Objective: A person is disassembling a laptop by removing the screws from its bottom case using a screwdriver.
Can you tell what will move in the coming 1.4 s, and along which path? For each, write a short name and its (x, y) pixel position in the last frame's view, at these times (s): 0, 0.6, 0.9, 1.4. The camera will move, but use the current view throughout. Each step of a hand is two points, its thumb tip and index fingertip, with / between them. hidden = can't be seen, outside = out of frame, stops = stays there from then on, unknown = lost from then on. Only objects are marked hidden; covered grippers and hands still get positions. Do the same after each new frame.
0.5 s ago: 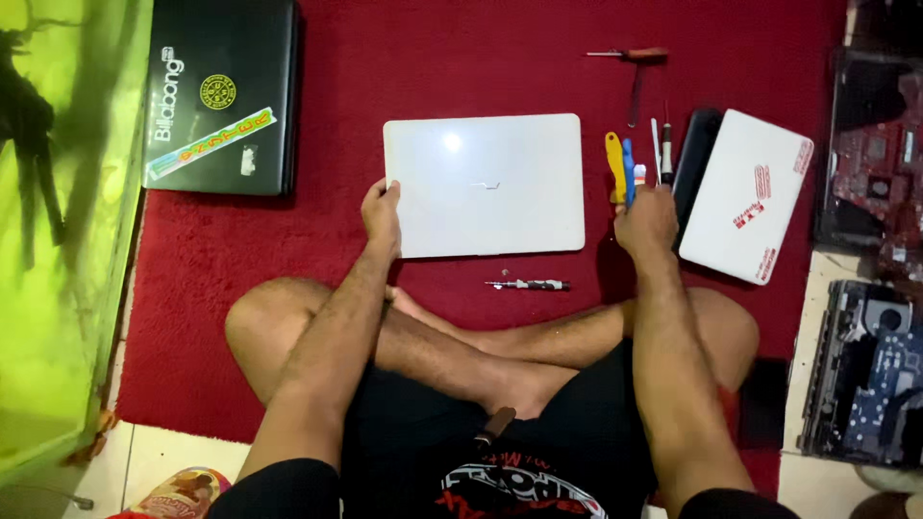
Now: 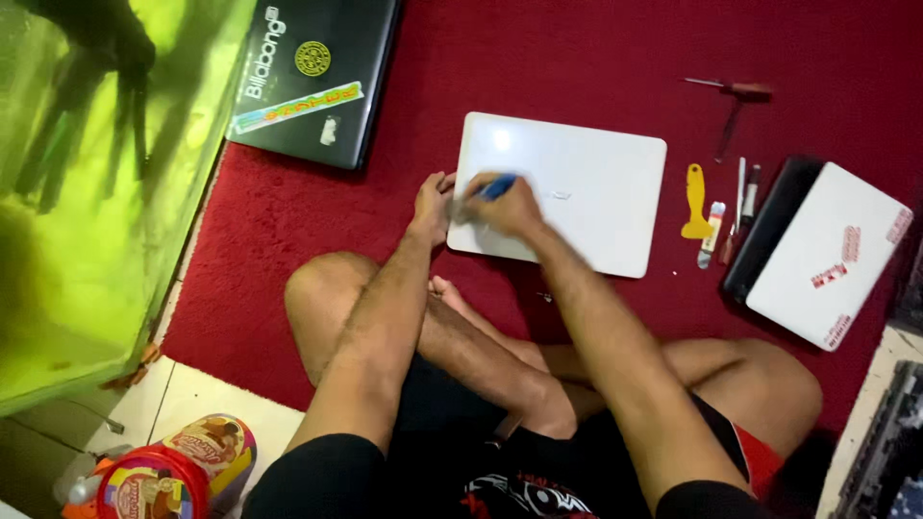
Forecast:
blue-handled paintbrush: (486, 196) (699, 195) (704, 236) (695, 235)
right hand: (472, 199)/(465, 193) (669, 200)/(684, 178) (682, 233)/(716, 200) (550, 273)/(544, 224)

